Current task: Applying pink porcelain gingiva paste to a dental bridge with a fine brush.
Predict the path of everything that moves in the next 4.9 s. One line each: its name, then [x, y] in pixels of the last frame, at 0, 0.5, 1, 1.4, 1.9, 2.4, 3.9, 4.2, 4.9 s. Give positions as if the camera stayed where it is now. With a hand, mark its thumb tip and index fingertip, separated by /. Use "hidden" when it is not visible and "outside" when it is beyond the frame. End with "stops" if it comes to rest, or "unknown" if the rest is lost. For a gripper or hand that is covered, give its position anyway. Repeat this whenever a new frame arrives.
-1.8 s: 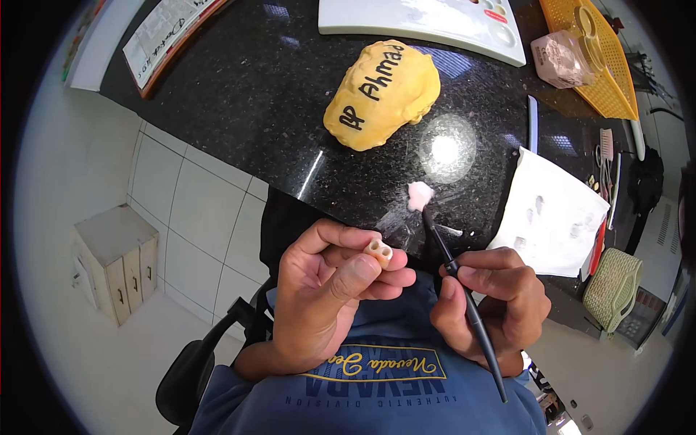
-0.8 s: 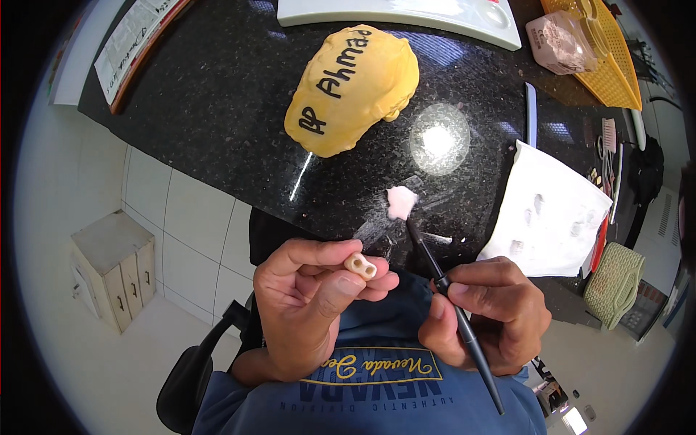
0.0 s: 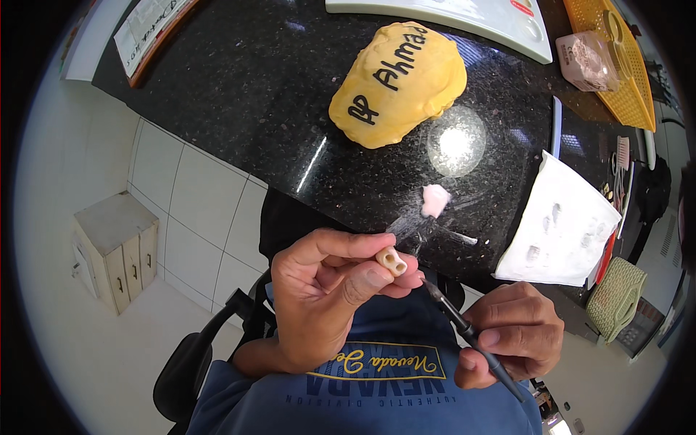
black fine-tipped brush: [473, 338] [464, 336] [462, 335] [464, 336] [475, 338] [489, 303] [469, 336] stops
right hand: [446, 357]/[477, 337] [443, 341]/[469, 333] [442, 340]/[465, 334] [445, 344]/[471, 337] [453, 352]/[484, 338] [461, 293]/[492, 287] [449, 343]/[473, 337] [450, 343]/[477, 334] [443, 356]/[473, 335]

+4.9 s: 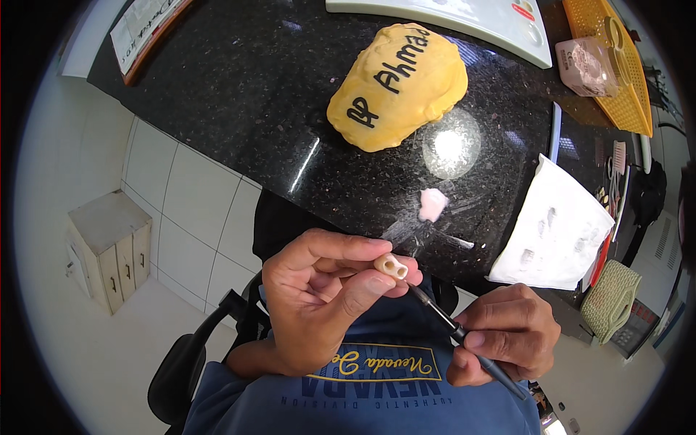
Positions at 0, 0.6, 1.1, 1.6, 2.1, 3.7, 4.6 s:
black fine-tipped brush: [467, 340] [463, 338] [498, 311] [488, 307] [486, 307] [466, 339] [508, 317]
left hand: [378, 264]/[370, 239] [376, 264]/[368, 237] [375, 270]/[366, 241] [380, 281]/[366, 250] [377, 273]/[367, 248] unknown
right hand: [440, 359]/[469, 338] [440, 344]/[468, 336] [464, 313]/[501, 297] [453, 296]/[487, 287] [453, 297]/[485, 286] [442, 348]/[475, 336] [478, 323]/[507, 301]

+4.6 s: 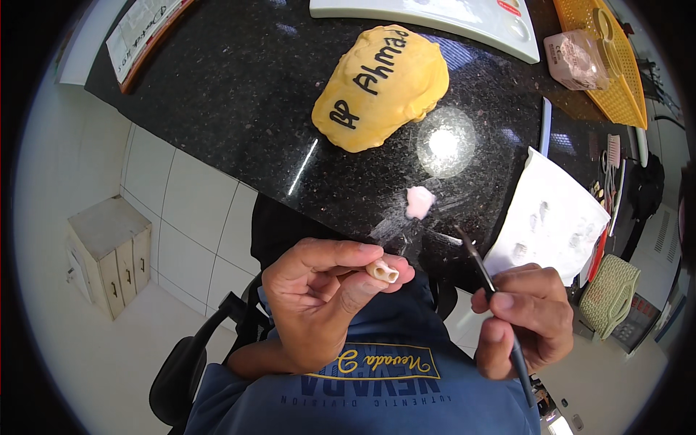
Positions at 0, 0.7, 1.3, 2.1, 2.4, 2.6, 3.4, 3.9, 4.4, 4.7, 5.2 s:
small ivory dental bridge: [383, 272] [376, 274] [387, 268] [390, 268] [390, 268] [390, 268] [390, 269] [383, 268] [385, 269] [386, 267] [396, 266]
black fine-tipped brush: [501, 313] [482, 306] [481, 328] [458, 335] [461, 335] [459, 335] [459, 335] [481, 306] [478, 306] [477, 305] [466, 334]
right hand: [471, 320]/[499, 298] [446, 293]/[486, 287] [448, 351]/[481, 328] [436, 357]/[464, 339] [439, 356]/[468, 338] [439, 356]/[467, 338] [437, 356]/[466, 340] [450, 297]/[486, 291] [448, 293]/[481, 287] [445, 299]/[481, 292] [442, 344]/[471, 329]

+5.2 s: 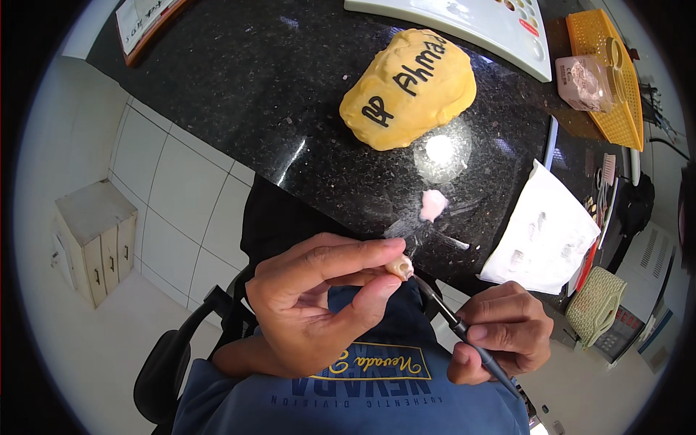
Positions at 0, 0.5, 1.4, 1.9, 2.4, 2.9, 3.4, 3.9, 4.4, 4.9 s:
black fine-tipped brush: [465, 335] [460, 335] [461, 335] [481, 308] [479, 306] [472, 331] [462, 336] [462, 335] [460, 336] [493, 314]
right hand: [441, 345]/[471, 331] [437, 344]/[467, 331] [437, 344]/[467, 332] [450, 303]/[484, 292] [447, 301]/[478, 290] [448, 342]/[476, 325] [434, 349]/[464, 330] [435, 346]/[466, 331] [434, 352]/[463, 331] [465, 326]/[494, 312]

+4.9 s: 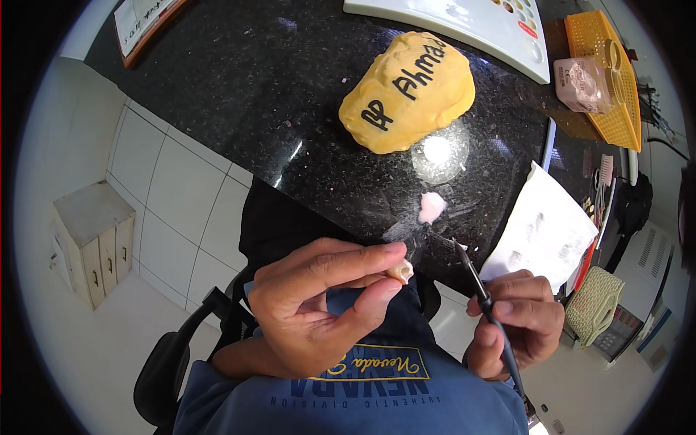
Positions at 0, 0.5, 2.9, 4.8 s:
small ivory dental bridge: [400, 271] [389, 282] hidden [393, 269]
black fine-tipped brush: [493, 315] [480, 308] [464, 332] [461, 332]
left hand: [391, 282]/[392, 243] [383, 290]/[383, 256] unknown
right hand: [464, 327]/[493, 313] [455, 301]/[480, 288] [441, 352]/[469, 331] [440, 349]/[465, 332]

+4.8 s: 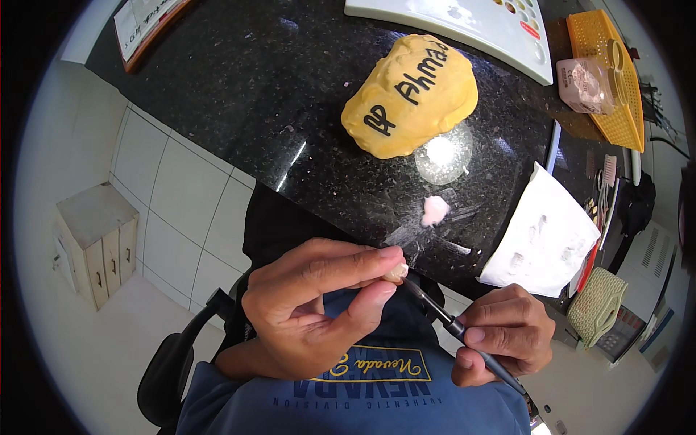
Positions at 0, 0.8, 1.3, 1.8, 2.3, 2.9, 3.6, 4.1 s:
black fine-tipped brush: [464, 335] [487, 305] [484, 305] [461, 337] stops
right hand: [443, 352]/[468, 335] [466, 303]/[493, 289] [455, 307]/[486, 290] [440, 358]/[467, 340] stops

